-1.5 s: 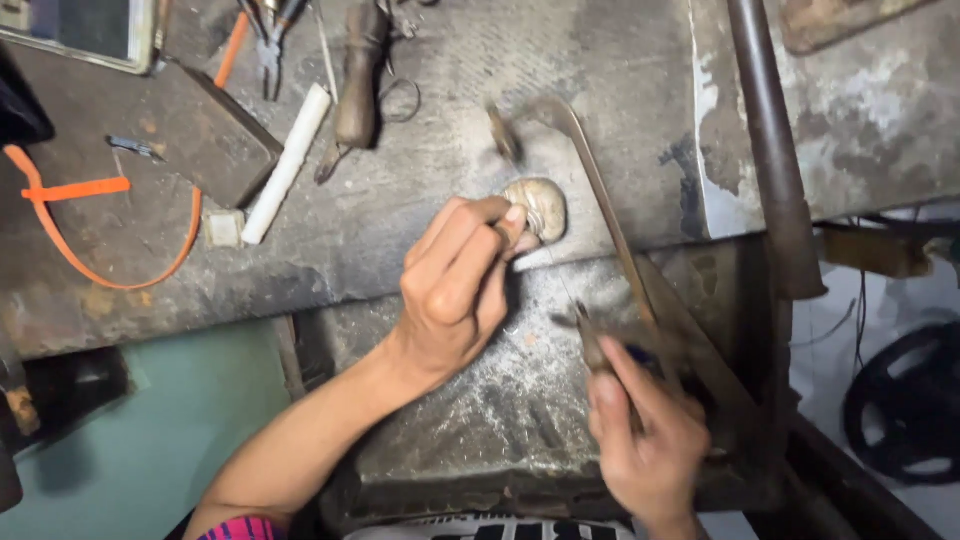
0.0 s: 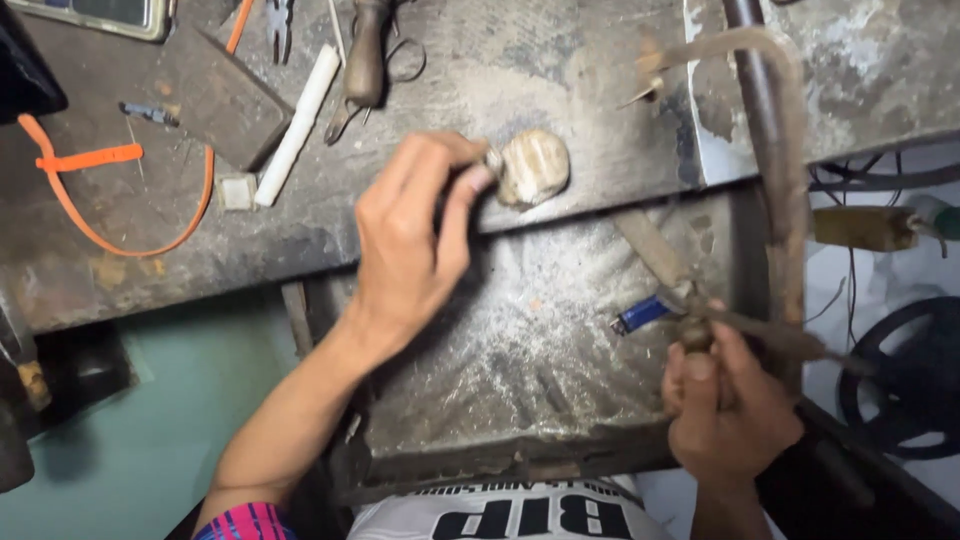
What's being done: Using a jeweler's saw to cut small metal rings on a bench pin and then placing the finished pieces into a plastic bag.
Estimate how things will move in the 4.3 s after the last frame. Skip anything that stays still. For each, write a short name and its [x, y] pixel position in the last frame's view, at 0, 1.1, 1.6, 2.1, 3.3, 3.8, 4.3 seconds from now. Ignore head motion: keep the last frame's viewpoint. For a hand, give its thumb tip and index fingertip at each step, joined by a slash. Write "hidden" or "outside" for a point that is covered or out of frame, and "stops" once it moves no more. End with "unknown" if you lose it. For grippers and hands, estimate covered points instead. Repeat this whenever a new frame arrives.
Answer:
jeweler's saw: [786, 195] [627, 172] [595, 210] [620, 205] [703, 199] [713, 194] [720, 195]
small silver ring: [494, 159] [463, 176] stops
white wax candle: [297, 125] [302, 105] [466, 271] [323, 158] [305, 173] stops
small shiny silver piece: hidden [394, 304] [394, 304] [394, 304] [438, 341] hidden hidden
left hand: [480, 166]/[480, 167] [317, 124]/[267, 97] [450, 285]/[476, 270] [334, 162]/[311, 122] [439, 346]/[444, 354] unknown
right hand: [704, 354]/[704, 307] [571, 334]/[599, 271] [564, 345]/[586, 303] [578, 353]/[604, 306] [615, 342]/[647, 301] [623, 340]/[651, 300] [627, 335]/[655, 290]

